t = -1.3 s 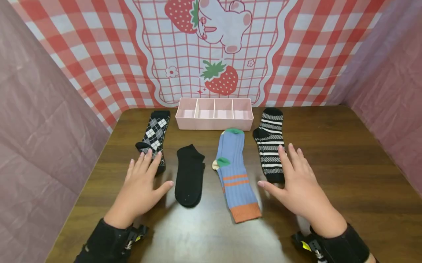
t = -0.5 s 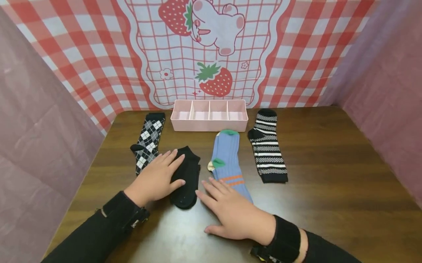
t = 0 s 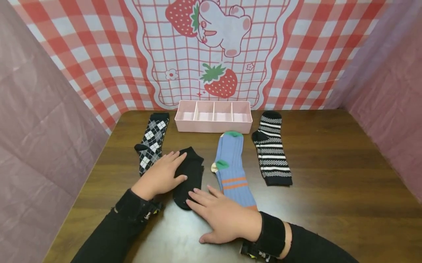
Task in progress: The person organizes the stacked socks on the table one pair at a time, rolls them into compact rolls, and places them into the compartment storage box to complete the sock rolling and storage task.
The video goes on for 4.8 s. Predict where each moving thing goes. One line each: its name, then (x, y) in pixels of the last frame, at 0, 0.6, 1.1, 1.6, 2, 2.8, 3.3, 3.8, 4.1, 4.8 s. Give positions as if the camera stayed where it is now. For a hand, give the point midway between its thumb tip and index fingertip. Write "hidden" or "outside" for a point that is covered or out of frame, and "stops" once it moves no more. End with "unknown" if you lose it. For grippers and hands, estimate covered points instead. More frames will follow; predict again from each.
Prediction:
black ankle socks: (190, 176) (192, 177) (196, 178) (209, 177) (211, 177) (208, 174) stops
left hand: (190, 165) (194, 172) (199, 173) (211, 172) (212, 174) (210, 202) (210, 198) (212, 197) (213, 192) (210, 198)
right hand: (196, 219) (200, 217) (205, 216) (213, 214) (214, 211) (217, 209) (217, 207) (216, 203) (216, 198) (216, 200)

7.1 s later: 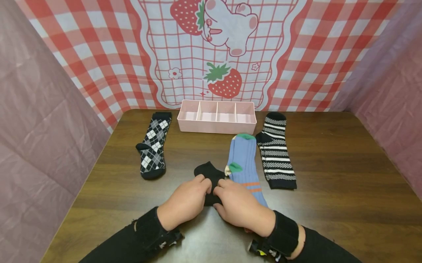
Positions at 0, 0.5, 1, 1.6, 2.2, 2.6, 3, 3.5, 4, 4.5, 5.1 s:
black ankle socks: (212, 181) (212, 181) (212, 179) (210, 179) (211, 184) (212, 184) (212, 184) (211, 188) (211, 192) stops

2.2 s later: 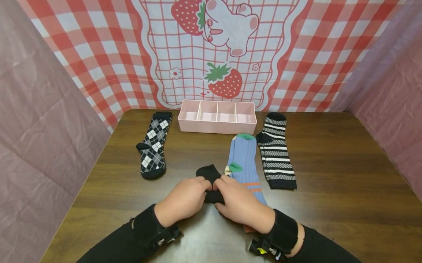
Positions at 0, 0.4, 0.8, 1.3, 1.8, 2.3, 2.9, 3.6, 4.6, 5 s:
black ankle socks: (212, 183) (213, 184) (213, 184) (211, 188) (211, 191) (212, 196) stops

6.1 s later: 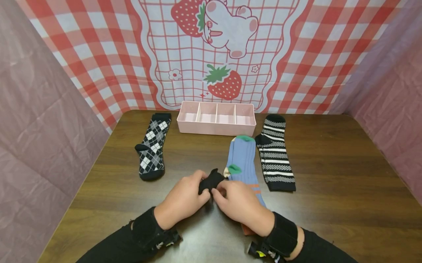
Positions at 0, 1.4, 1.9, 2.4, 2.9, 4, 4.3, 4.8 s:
black ankle socks: (212, 181) (217, 187) stops
left hand: (212, 182) (218, 194) (213, 181) (190, 139) (186, 108) stops

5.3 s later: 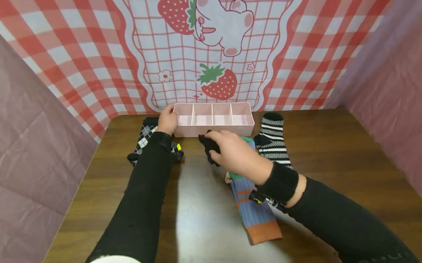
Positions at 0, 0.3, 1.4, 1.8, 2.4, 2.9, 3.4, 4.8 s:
black ankle socks: (210, 147) (203, 121) (179, 114) (181, 114) (183, 118) stops
blue socks with orange stripes: (248, 190) (248, 190) (248, 190) (248, 190) (248, 190) (248, 190) (241, 189) (230, 186)
left hand: (178, 107) (179, 107) (179, 106) (178, 106) (179, 107) (216, 111) (248, 167) (232, 176)
right hand: (211, 143) (206, 118) (186, 113) (187, 122) (188, 130) (216, 166) (247, 197) (235, 204)

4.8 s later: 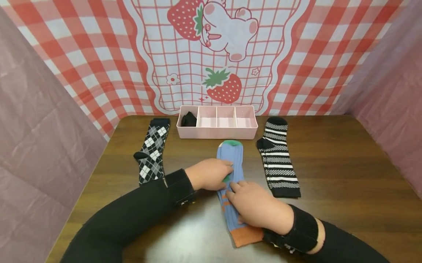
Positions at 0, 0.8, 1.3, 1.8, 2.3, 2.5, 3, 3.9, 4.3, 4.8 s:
blue socks with orange stripes: (230, 186) (221, 186) (222, 189) (221, 187) stops
left hand: (234, 178) (220, 177) (226, 225) (229, 233) (229, 228) (229, 227) (228, 224) (226, 223) (226, 221) (227, 217)
right hand: (236, 206) (224, 203) (238, 228) (239, 225) (239, 224) (238, 227) (238, 221) (235, 218) (238, 220) (235, 217)

